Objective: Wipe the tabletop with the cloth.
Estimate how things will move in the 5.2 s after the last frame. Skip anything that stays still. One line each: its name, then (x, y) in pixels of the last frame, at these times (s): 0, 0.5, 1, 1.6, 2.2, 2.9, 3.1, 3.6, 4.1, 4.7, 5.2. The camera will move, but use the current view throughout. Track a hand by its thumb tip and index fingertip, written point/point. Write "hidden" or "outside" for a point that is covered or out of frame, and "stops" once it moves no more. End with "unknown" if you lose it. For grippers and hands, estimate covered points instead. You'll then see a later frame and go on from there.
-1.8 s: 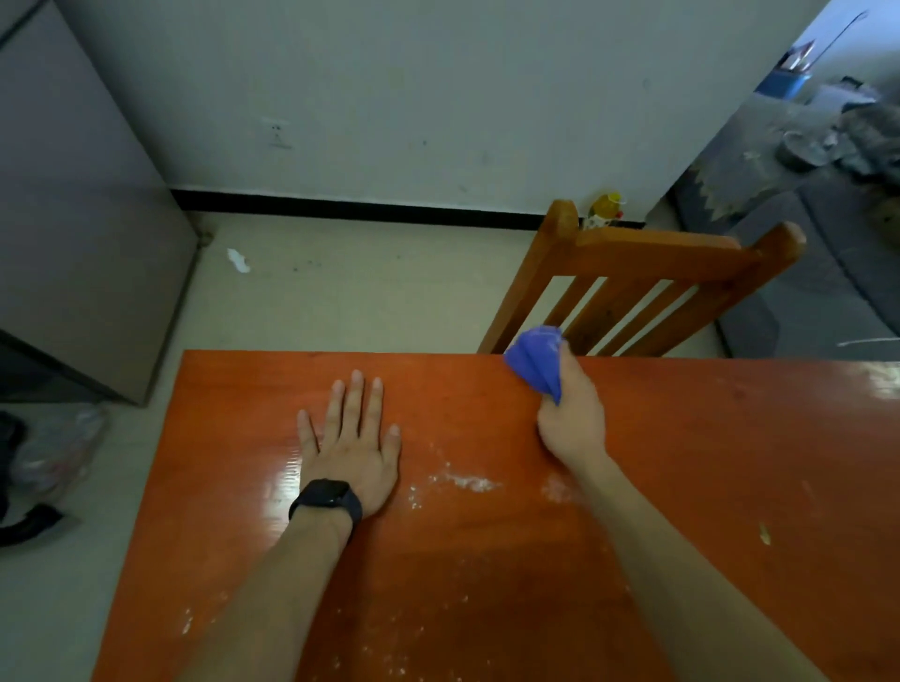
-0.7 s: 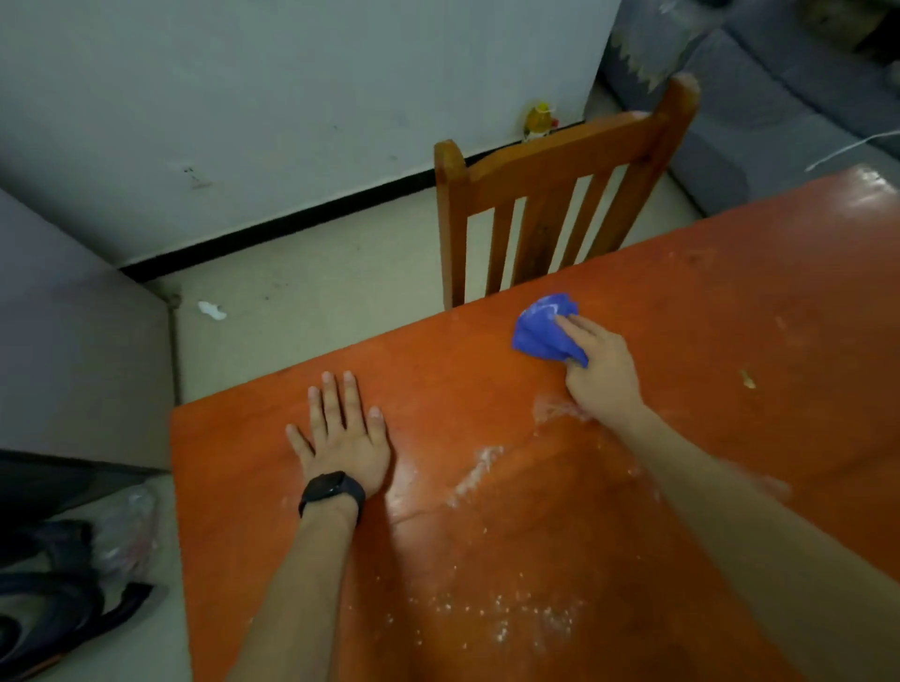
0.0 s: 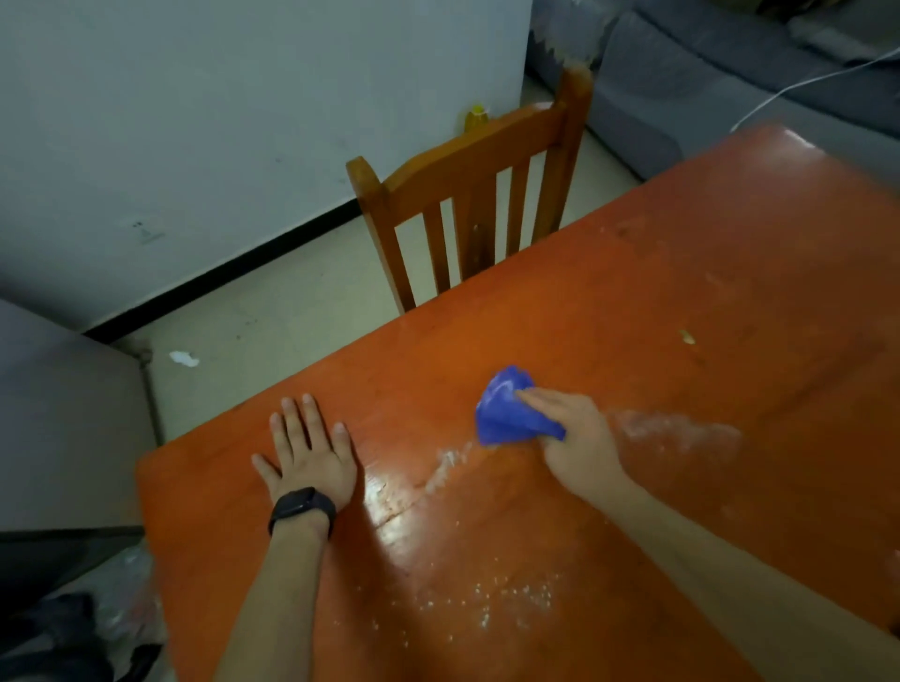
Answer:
blue cleaning cloth: (508, 409) (572, 285) (333, 403) (283, 388) (191, 423) (129, 461) (207, 566) (232, 521) (295, 519) (340, 586) (386, 584)
left hand: (336, 424)/(305, 397) (335, 424)/(303, 399) (290, 443)/(263, 415) (177, 535)/(133, 521) (150, 612)/(143, 577) (149, 622)/(140, 592) (143, 630)/(130, 600) (175, 601)/(162, 564) (195, 591)/(182, 550) (202, 591)/(184, 551) (216, 584)/(193, 553)
right hand: (550, 441)/(517, 399) (584, 310)/(595, 270) (377, 423)/(339, 384) (320, 414)/(299, 368) (230, 447)/(200, 402) (185, 469)/(133, 451) (276, 553)/(210, 563) (287, 525)/(241, 519) (342, 518)/(304, 505) (376, 547)/(328, 545) (434, 558)/(380, 547)

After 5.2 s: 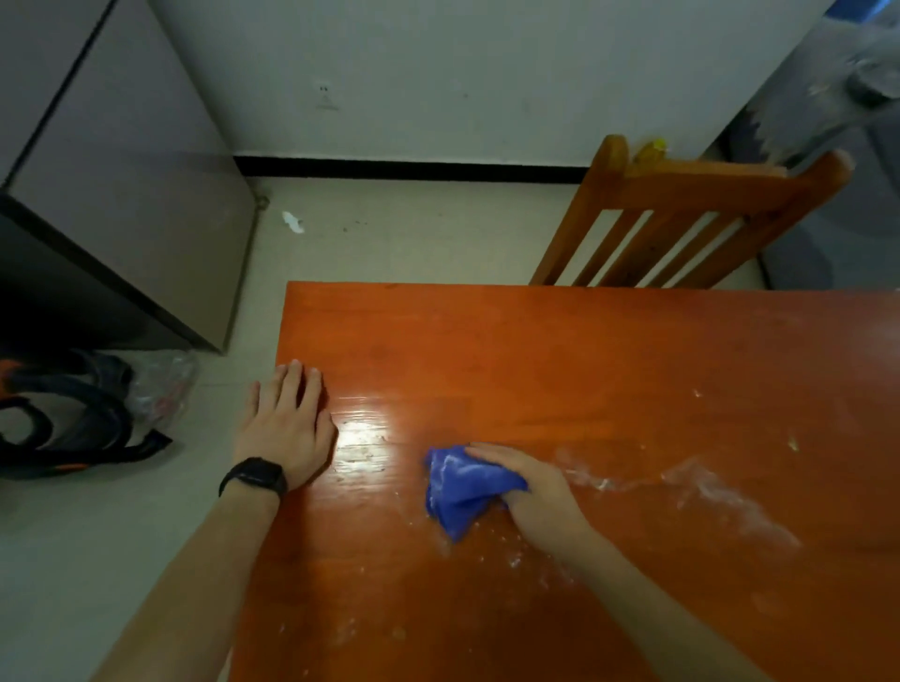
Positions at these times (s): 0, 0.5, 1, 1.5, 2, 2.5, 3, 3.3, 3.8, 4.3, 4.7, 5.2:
blue cleaning cloth: (463, 487) (519, 514) (549, 495) (629, 437) (751, 443) (805, 495) (851, 505) (840, 494) (779, 389) (725, 296) (710, 544) (827, 474)
left hand: (325, 410)/(308, 377) (482, 390)/(472, 349) (495, 390)/(476, 346) (569, 416)/(551, 366) (573, 417)/(552, 368) (572, 422)/(552, 372) (581, 418)/(566, 374) (667, 420)/(655, 381) (667, 417)/(648, 379) (660, 409)/(647, 371) (651, 407)/(646, 373) (647, 410)/(643, 376)
right hand: (510, 489)/(472, 456) (557, 506)/(525, 474) (594, 505)/(557, 463) (669, 480)/(644, 435) (766, 494)/(761, 447) (826, 512)/(840, 479) (833, 540)/(880, 510) (837, 533)/(867, 500) unknown

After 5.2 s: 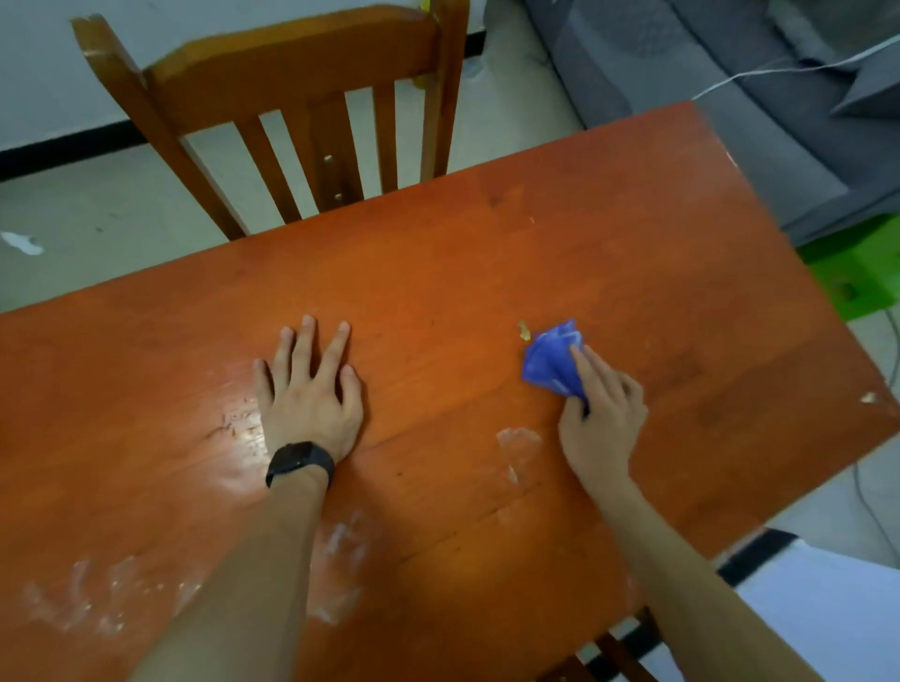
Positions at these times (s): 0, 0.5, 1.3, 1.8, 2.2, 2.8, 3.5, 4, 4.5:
blue cleaning cloth: (554, 361) (578, 373) (496, 423) (508, 420) (660, 373) (706, 447) (624, 508) (434, 568) (301, 581)
left hand: (347, 367)/(339, 327) (347, 369)/(339, 327) (350, 367)/(339, 328) (351, 367)/(341, 329) (350, 369)/(340, 330) (346, 426)/(340, 381) (279, 519)/(283, 461) (230, 540)/(236, 478) (232, 540)/(237, 477)
right hand: (583, 406)/(577, 350) (608, 412)/(608, 355) (522, 436)/(511, 393) (547, 463)/(524, 403) (679, 406)/(690, 360) (738, 492)/(738, 439) (621, 546)/(633, 498) (460, 583)/(443, 561) (342, 611)/(311, 567)

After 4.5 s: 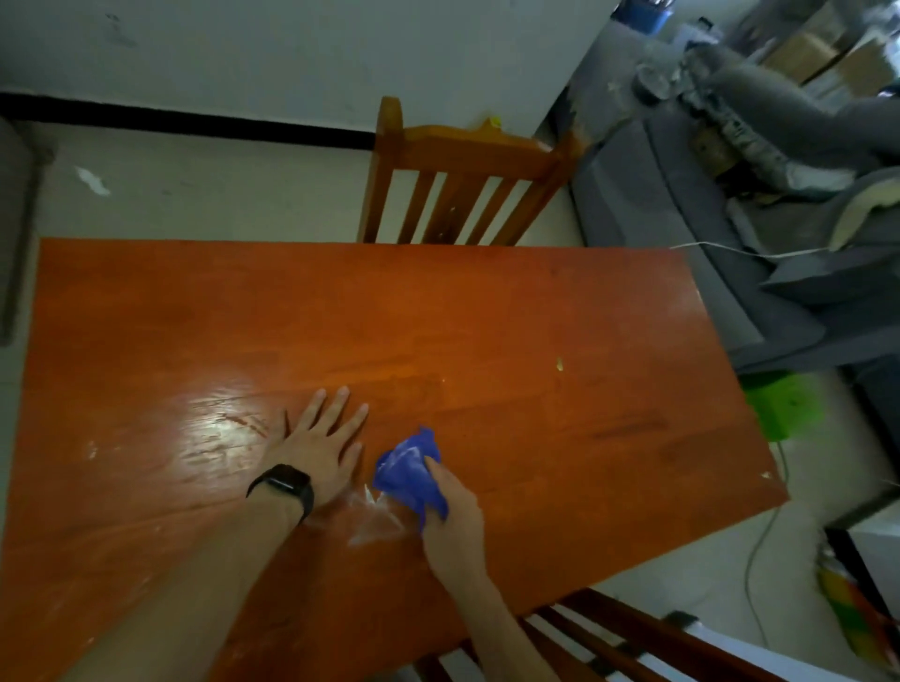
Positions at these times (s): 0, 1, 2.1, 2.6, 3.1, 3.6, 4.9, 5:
blue cleaning cloth: (409, 472) (301, 467) (97, 461) (66, 392) (377, 346) (224, 568) outside outside
left hand: (359, 437)/(366, 397) (82, 533)/(43, 485) (39, 570)/(13, 517) (35, 570)/(5, 518) (51, 567)/(22, 514) (55, 582)/(30, 520) outside outside
right hand: (434, 499)/(420, 463) (320, 509)/(308, 468) (159, 493)/(106, 442) (118, 431)/(88, 384) (364, 391)/(387, 349) (247, 618)/(236, 554) outside/(9, 599) outside/(18, 578)

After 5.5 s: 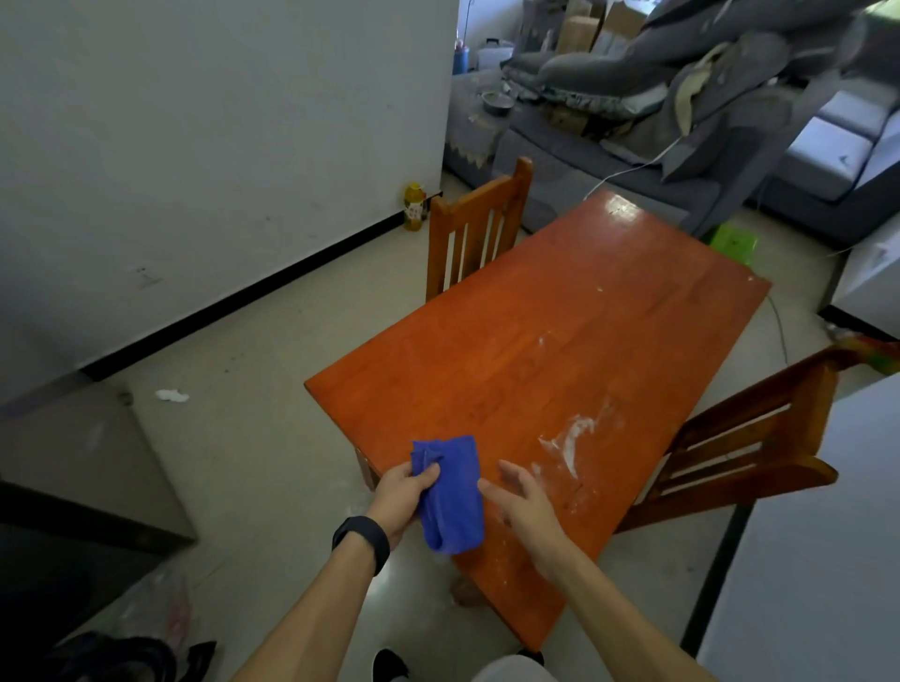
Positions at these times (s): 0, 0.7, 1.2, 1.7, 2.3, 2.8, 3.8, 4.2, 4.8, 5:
blue cleaning cloth: (449, 492) (535, 429) (563, 304) (513, 308) (486, 310) (469, 388) (537, 416) (590, 380) (610, 416) (652, 388)
left hand: (440, 468)/(444, 467) (506, 406)/(484, 399) (454, 392)/(428, 374) (453, 391)/(426, 372) (453, 390)/(426, 370) (451, 397)/(422, 374) (460, 453)/(436, 426) (460, 457)/(437, 429) (504, 445)/(492, 416) (522, 447)/(504, 417)
right hand: (477, 481)/(492, 458) (531, 415)/(534, 404) (569, 313)/(571, 300) (526, 315)/(516, 298) (493, 310)/(482, 297) (497, 396)/(470, 382) (561, 435)/(542, 414) (603, 406)/(597, 379) (629, 439)/(620, 411) (661, 410)/(661, 385)

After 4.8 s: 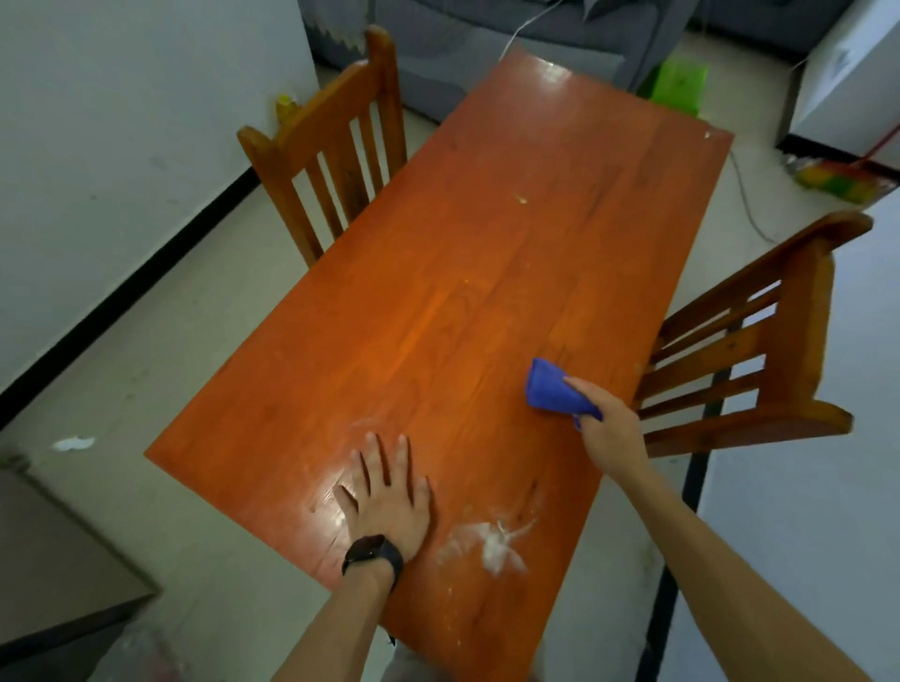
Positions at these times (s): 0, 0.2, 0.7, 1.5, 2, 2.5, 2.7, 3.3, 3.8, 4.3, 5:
blue cleaning cloth: (555, 391) (604, 332) (544, 389) (532, 354) (389, 345) (320, 378) (369, 471) (379, 500) (220, 401) (286, 380) (358, 491)
left hand: (425, 473)/(404, 434) (451, 462)/(423, 424) (454, 460)/(421, 425) (450, 457)/(417, 423) (332, 522)/(290, 505) (329, 520)/(286, 504) (331, 521)/(290, 505) (334, 519)/(293, 502) (330, 521)/(290, 503) (321, 521)/(286, 502) (331, 524)/(292, 505)
right hand: (583, 417)/(567, 381) (620, 360)/(616, 324) (582, 409)/(555, 375) (538, 385)/(536, 359) (406, 358)/(399, 326) (350, 380)/(325, 364) (409, 469)/(367, 461) (411, 490)/(379, 490) (261, 400)/(225, 384) (324, 380)/(284, 366) (400, 484)/(365, 484)

